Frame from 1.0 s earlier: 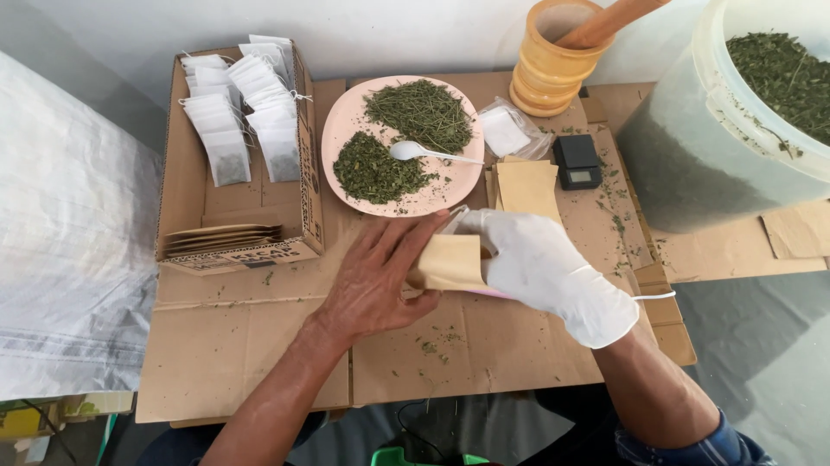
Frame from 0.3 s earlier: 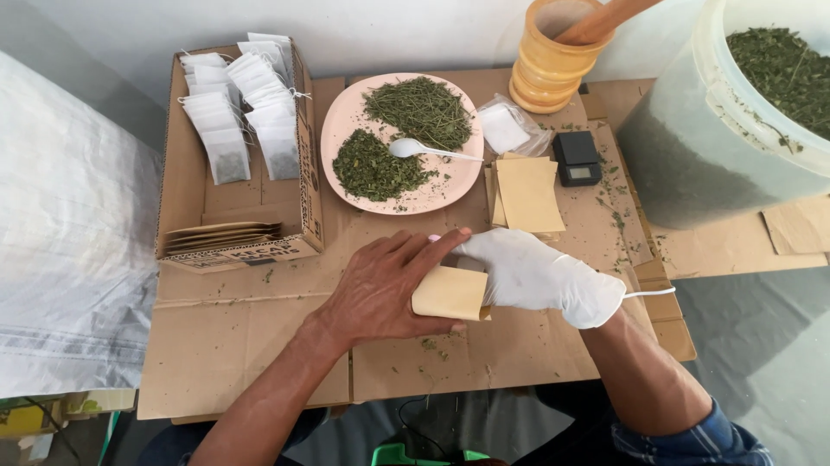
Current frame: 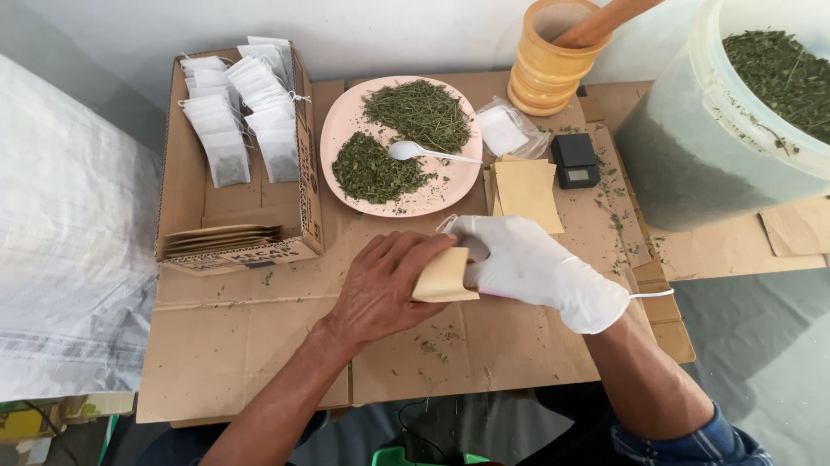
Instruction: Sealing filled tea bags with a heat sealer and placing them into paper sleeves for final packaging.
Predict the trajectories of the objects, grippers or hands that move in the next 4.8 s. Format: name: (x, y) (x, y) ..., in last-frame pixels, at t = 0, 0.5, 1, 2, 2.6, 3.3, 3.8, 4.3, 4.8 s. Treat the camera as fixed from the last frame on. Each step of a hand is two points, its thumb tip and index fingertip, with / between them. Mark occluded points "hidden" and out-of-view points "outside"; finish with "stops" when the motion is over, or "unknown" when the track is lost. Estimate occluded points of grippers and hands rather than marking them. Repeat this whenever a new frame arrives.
brown paper sleeve: (444, 276) (426, 261) (431, 260) (426, 258) (422, 251) (416, 242) (414, 242) (414, 245) (417, 250)
white filled tea bag: (450, 227) (480, 233) (462, 225) (457, 214) (447, 222) (440, 223) (432, 231) (430, 236) hidden
left hand: (451, 294)/(456, 234) (443, 290)/(422, 217) (454, 298)/(422, 212) (456, 291)/(415, 209) (453, 275)/(408, 203) (440, 261)/(401, 204) (439, 256)/(404, 207) (437, 258)/(408, 212) (436, 256)/(413, 223)
right hand: (457, 277)/(451, 255) (488, 249)/(485, 229) (466, 239)/(460, 221) (465, 229)/(464, 212) (445, 248)/(434, 208) (449, 239)/(444, 216) (438, 253)/(428, 236) (423, 260)/(416, 242) (416, 273)/(415, 260)

